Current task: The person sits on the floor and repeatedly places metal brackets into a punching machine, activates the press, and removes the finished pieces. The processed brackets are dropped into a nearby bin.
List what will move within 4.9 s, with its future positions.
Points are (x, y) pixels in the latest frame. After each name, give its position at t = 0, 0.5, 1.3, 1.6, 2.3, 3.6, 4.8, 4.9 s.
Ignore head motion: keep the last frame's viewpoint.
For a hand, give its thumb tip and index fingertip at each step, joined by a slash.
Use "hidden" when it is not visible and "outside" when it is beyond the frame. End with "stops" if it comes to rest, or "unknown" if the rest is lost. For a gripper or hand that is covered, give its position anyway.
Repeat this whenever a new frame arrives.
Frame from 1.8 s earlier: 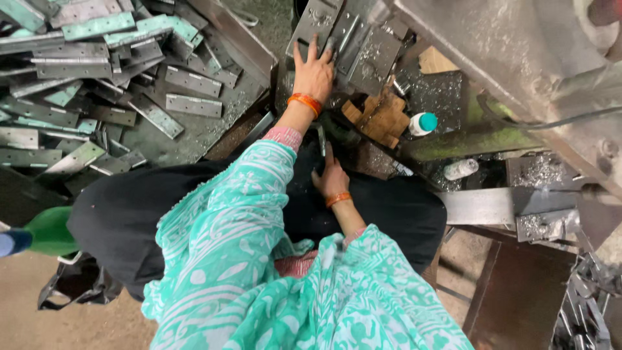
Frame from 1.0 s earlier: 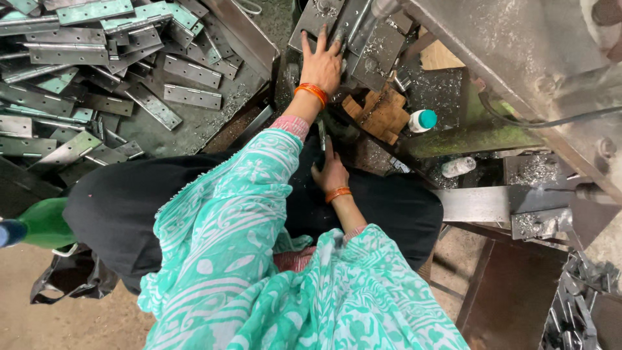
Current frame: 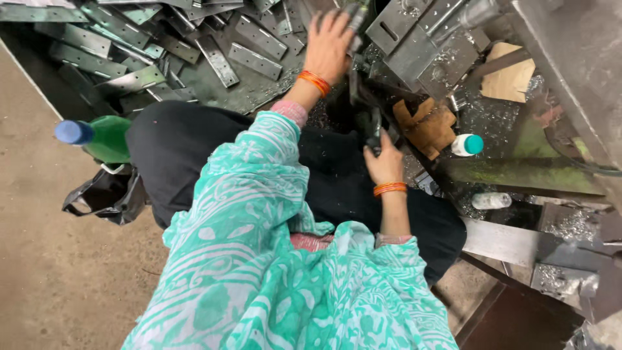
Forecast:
bent metal lever with black knob: (375, 119) (374, 115) (382, 114) (388, 113) (397, 113) (384, 119) (379, 129) (386, 117)
steel hinge with holes: (256, 61) (255, 66) (265, 59) (266, 33) (430, 58) (437, 34) (447, 32) (452, 23)
left hand: (344, 57)/(351, 27) (260, 61)/(263, 58) (265, 60)/(267, 49) (276, 43)/(281, 29) (406, 61)/(423, 36) (412, 62)/(409, 52) (420, 58)/(416, 52) (422, 52)/(417, 47)
right hand: (366, 149)/(381, 129) (368, 141)/(382, 124) (373, 143)/(387, 123) (376, 143)/(392, 124) (381, 143)/(397, 124) (371, 146)/(390, 131) (365, 153)/(389, 134) (373, 143)/(393, 130)

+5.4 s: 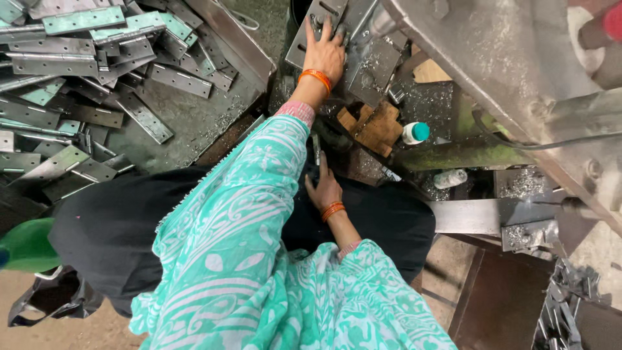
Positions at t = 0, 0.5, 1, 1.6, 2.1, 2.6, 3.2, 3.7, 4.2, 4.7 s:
bent metal lever with black knob: (316, 150) (323, 134) (324, 135) (324, 133) (322, 132) (317, 141) (318, 137) (317, 144) (313, 151) (318, 138)
steel hinge with holes: (361, 24) (335, 69) (330, 88) (350, 74) (335, 66) (337, 63) (341, 51) (346, 43) (350, 38) (349, 35)
left hand: (343, 51)/(340, 41) (317, 104)/(312, 98) (316, 100)/(317, 89) (310, 67)/(308, 40) (320, 91)/(322, 80) (324, 85)/(322, 80) (328, 75)/(326, 69) (330, 76)/(330, 68) (335, 65)/(333, 62) (336, 65)/(331, 62)
right hand: (306, 177)/(324, 150) (313, 158)/(330, 139) (328, 147)/(337, 133) (360, 98)/(370, 88) (320, 150)/(331, 126) (310, 172)/(321, 151) (315, 168)/(323, 148) (307, 179)/(313, 161) (306, 177)/(311, 158) (315, 163)/(325, 147)

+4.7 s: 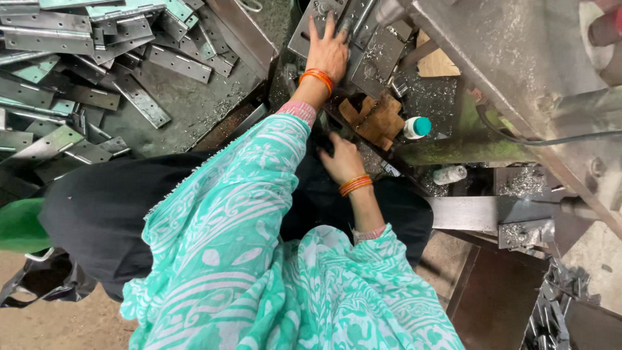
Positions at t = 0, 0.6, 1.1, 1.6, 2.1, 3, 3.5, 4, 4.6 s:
bent metal lever with black knob: (325, 126) (319, 129) (310, 123) (310, 122) (312, 120) (332, 112) (338, 115) (329, 119) (333, 119)
steel hinge with holes: (180, 63) (180, 63) (157, 66) (196, 84) (204, 84) (195, 65) (315, 79) (356, 47) (359, 51)
left hand: (346, 52)/(341, 49) (344, 44)/(342, 34) (189, 77)/(188, 67) (193, 91)/(187, 72) (212, 97)/(201, 76) (186, 65)/(176, 47) (281, 61)/(292, 20) (329, 77)/(325, 57) (322, 85)/(332, 68)
right hand: (320, 152)/(331, 136) (309, 160)/(313, 144) (309, 154)/(315, 136) (308, 153)/(313, 136) (310, 154)/(314, 136) (322, 149)/(329, 131) (324, 151)/(333, 136) (319, 158)/(326, 141) (322, 151)/(331, 132)

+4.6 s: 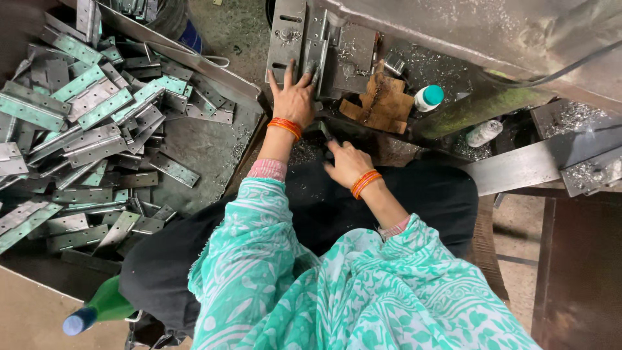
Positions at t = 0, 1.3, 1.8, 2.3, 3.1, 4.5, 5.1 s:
bent metal lever with black knob: (326, 131) (326, 147) (323, 129) (324, 141) (325, 130) stops
steel hinge with holes: (319, 66) (319, 53) (319, 50) (319, 42) (324, 24) (313, 76) (338, 78)
left hand: (308, 104)/(312, 85) (309, 83)/(308, 77) (310, 80)/(307, 79) (308, 76)/(308, 66) (315, 63)/(313, 56) (303, 100)/(302, 85) (310, 82)/(303, 63)
right hand: (325, 164)/(329, 143) (325, 179)/(325, 157) (327, 163)/(332, 146) (323, 174)/(327, 154) (329, 163)/(333, 141) (322, 165)/(327, 148) (364, 85)/(375, 77)

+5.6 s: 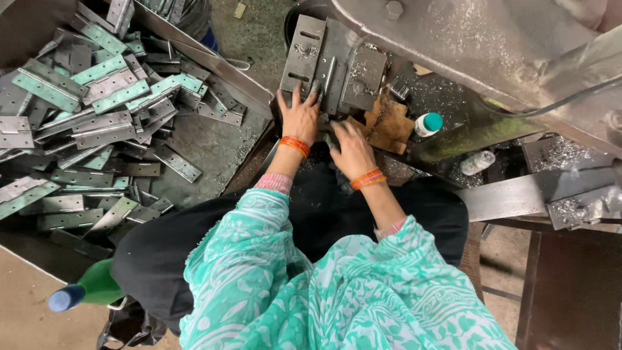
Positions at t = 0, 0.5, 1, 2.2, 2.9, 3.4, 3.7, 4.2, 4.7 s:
bent metal lever with black knob: (328, 142) (334, 155) (329, 147) (328, 139) (319, 147) (314, 150) (315, 149) (323, 144) (332, 142)
steel hinge with holes: (329, 83) (340, 75) (336, 55) (343, 36) stops
steel hinge with holes: (178, 163) (178, 163) (178, 163) (178, 163) (178, 163) (178, 146) (213, 132) (217, 110) (332, 84)
left hand: (316, 113)/(316, 104) (321, 111)/(321, 95) (325, 83)/(322, 77) (332, 68)/(327, 65) (213, 124)/(192, 115) (192, 160)/(179, 156) (220, 151)/(207, 142) (218, 125)/(189, 122) (320, 98)/(308, 80)
right hand: (332, 146)/(334, 121) (328, 189)/(330, 169) (328, 180)/(333, 160) (334, 170)/(338, 150) (327, 177)/(336, 152) (319, 176)/(327, 150) (319, 174)/(328, 150) (326, 173)/(334, 147) (332, 169)/(340, 144)

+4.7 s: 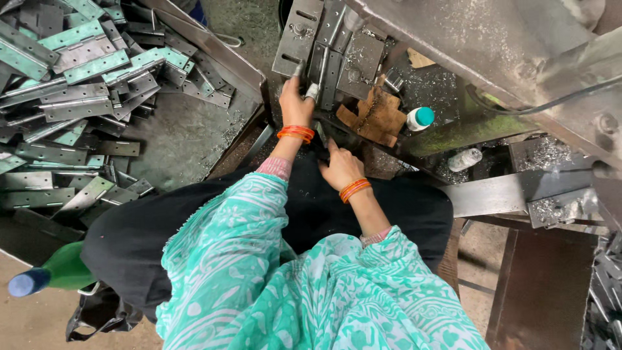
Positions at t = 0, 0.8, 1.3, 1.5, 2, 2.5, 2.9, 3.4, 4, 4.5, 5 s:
bent metal lever with black knob: (322, 134) (319, 147) (318, 137) (319, 151) (319, 139) (317, 145) (315, 155) (317, 138) (315, 147) (317, 134) (320, 138)
steel hinge with holes: (324, 76) (329, 58) (326, 57) (333, 64) (332, 53) (335, 52) (338, 41) (338, 30) (338, 23) (319, 75) (320, 93)
left hand: (312, 89)/(301, 69) (310, 94)/(310, 84) (312, 91)/(311, 86) (313, 90)/(314, 82) (318, 76)/(314, 71) (318, 74)/(316, 70) (323, 68)/(323, 62) (324, 62)/(320, 60) (323, 54)/(318, 46) (302, 116)/(300, 109) (303, 106)/(305, 92)
right hand: (321, 162)/(330, 137) (313, 182)/(327, 153) (314, 170)/(327, 141) (311, 182)/(325, 152) (316, 167)/(331, 140) (315, 173)/(328, 148) (310, 183)/(324, 154) (315, 162)/(328, 144) (310, 175)/(325, 147) (313, 164)/(328, 141) (328, 137)/(341, 120)

